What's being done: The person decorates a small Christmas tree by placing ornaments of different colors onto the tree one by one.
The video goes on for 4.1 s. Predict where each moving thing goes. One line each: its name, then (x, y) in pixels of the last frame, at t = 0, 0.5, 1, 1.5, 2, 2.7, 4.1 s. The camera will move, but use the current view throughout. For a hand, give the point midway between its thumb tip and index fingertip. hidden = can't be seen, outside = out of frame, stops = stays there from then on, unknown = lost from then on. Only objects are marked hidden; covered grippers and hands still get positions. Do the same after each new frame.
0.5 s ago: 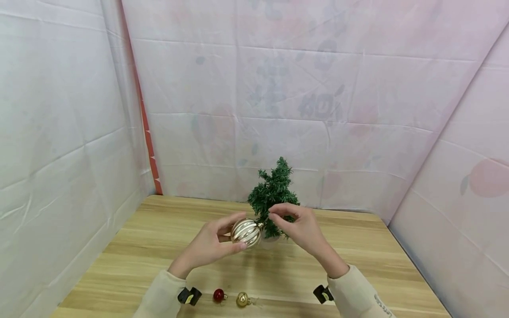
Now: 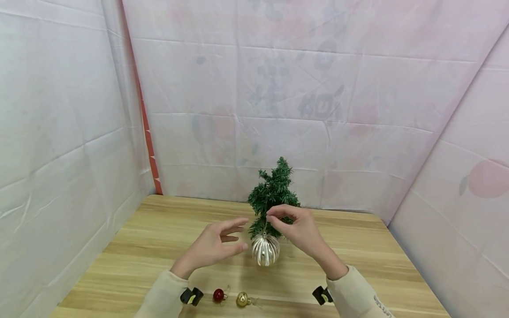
large ribbed champagne-gold ball ornament: (266, 250) (264, 245) (263, 241) (263, 243) (263, 241) (263, 237) (259, 226)
left hand: (252, 236) (263, 231) (269, 228) (270, 226) (271, 225) (272, 220) (271, 204)
right hand: (273, 220) (274, 219) (272, 218) (273, 218) (275, 217) (272, 220) (277, 205)

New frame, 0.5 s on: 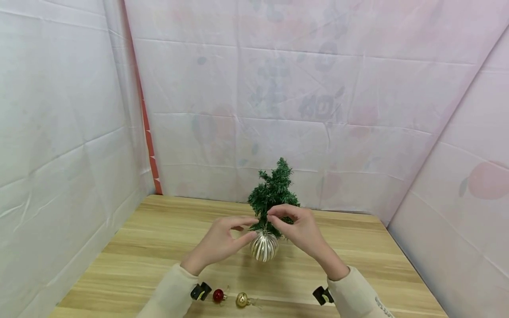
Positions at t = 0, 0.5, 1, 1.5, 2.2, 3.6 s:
large ribbed champagne-gold ball ornament: (264, 246) (263, 242) (263, 243) (263, 241) (263, 237) (259, 226)
left hand: (262, 231) (269, 228) (270, 226) (271, 225) (272, 220) (271, 204)
right hand: (274, 220) (272, 218) (272, 218) (275, 217) (272, 221) (277, 205)

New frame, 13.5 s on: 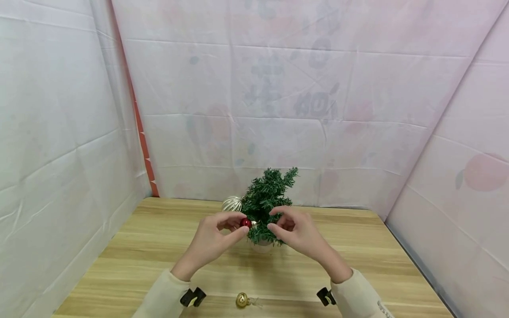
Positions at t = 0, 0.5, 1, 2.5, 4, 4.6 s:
small red ball ornament: (246, 223) (249, 220) (250, 220) (256, 235) (265, 238) (258, 226)
left hand: (252, 227) (256, 223) (256, 223) (263, 237) (273, 220) (271, 207)
right hand: (274, 224) (264, 234) (265, 229) (273, 221) (275, 219) (274, 210)

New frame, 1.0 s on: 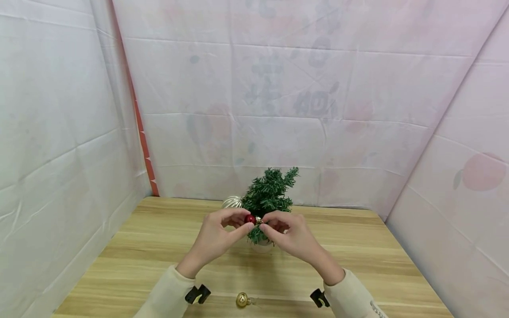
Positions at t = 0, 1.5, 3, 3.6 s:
small red ball ornament: (251, 220) (257, 235) (265, 238) (259, 226)
left hand: (257, 223) (263, 237) (274, 220) (271, 207)
right hand: (266, 229) (273, 221) (275, 219) (275, 210)

